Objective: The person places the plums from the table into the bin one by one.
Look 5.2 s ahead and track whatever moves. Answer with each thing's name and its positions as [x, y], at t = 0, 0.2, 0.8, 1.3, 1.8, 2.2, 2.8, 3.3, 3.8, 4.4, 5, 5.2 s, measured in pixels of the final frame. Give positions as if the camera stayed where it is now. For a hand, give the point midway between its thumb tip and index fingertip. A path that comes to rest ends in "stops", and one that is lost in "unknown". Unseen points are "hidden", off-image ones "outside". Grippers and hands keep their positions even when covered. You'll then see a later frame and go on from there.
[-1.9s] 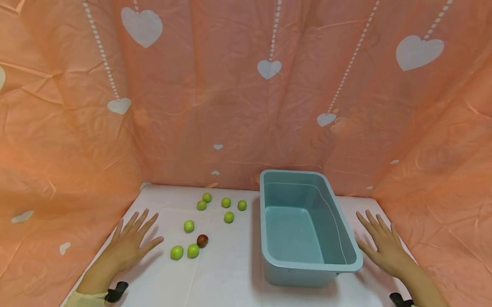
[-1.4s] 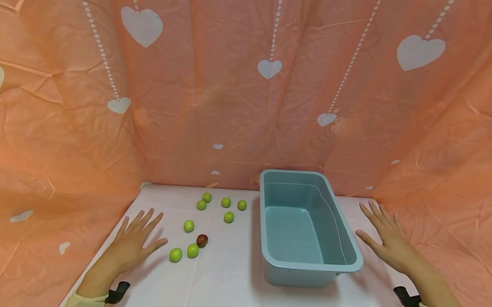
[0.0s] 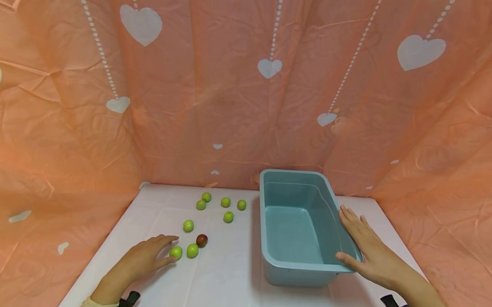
green plum: [176, 252] [176, 252] [176, 252] [177, 251] [178, 246] [186, 235] [201, 226] [215, 217] [234, 208] [254, 202] [276, 201] [281, 202]
left hand: [175, 253] [174, 254] [174, 257] [174, 254] [176, 248] [183, 237] [197, 228] [210, 219] [230, 211] [252, 204] [274, 204] [279, 205]

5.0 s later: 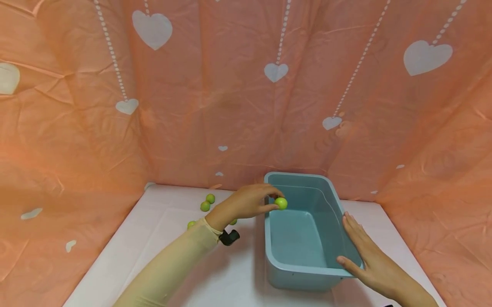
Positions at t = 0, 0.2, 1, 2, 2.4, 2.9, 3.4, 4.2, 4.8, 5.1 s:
green plum: [281, 203] [285, 205] [298, 211] [301, 229] [299, 231] [276, 260] hidden hidden hidden hidden
left hand: [278, 206] [283, 207] [297, 215] [298, 231] [295, 232] [302, 229] [302, 219] [257, 198] [225, 206] [213, 211]

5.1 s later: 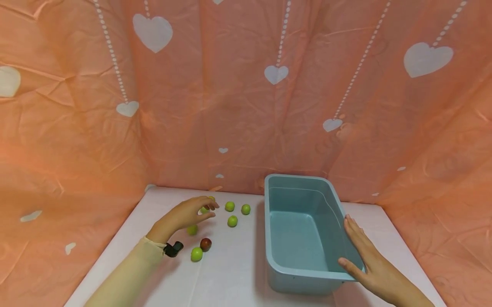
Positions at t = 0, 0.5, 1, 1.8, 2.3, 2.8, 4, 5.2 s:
green plum: [192, 229] [192, 229] [192, 229] [193, 228] [192, 228] [197, 223] [218, 215] [246, 204]
left hand: [213, 213] [199, 221] [193, 227] [191, 230] [191, 230] [196, 225] [215, 217] [243, 206]

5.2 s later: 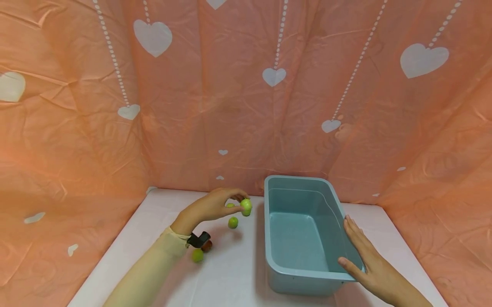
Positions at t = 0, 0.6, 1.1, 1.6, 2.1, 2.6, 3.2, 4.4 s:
green plum: [246, 205] [264, 204] [278, 205] [288, 211] [295, 217] [302, 224] [302, 231] [285, 248]
left hand: [243, 207] [262, 205] [277, 209] [287, 215] [294, 220] [301, 226] [299, 234] [304, 224]

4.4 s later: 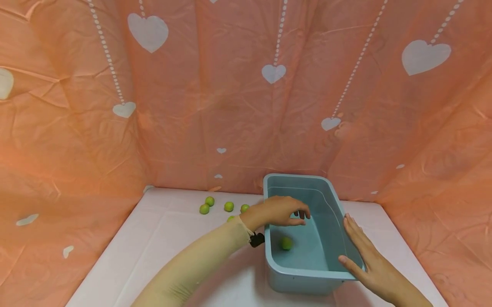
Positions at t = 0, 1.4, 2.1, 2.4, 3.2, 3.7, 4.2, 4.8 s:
left hand: [304, 223] [242, 204] [229, 214] [229, 217] [230, 222] [229, 221] [230, 219] [232, 216]

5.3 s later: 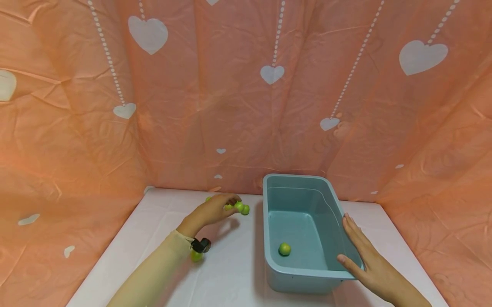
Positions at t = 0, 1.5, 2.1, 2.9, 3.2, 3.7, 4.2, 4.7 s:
green plum: [238, 206] [275, 196] [295, 206] [302, 213] [305, 216] [301, 225] [299, 228] [295, 241]
left hand: [237, 207] [273, 198] [293, 208] [301, 215] [303, 218] [298, 227] [296, 231] [297, 232]

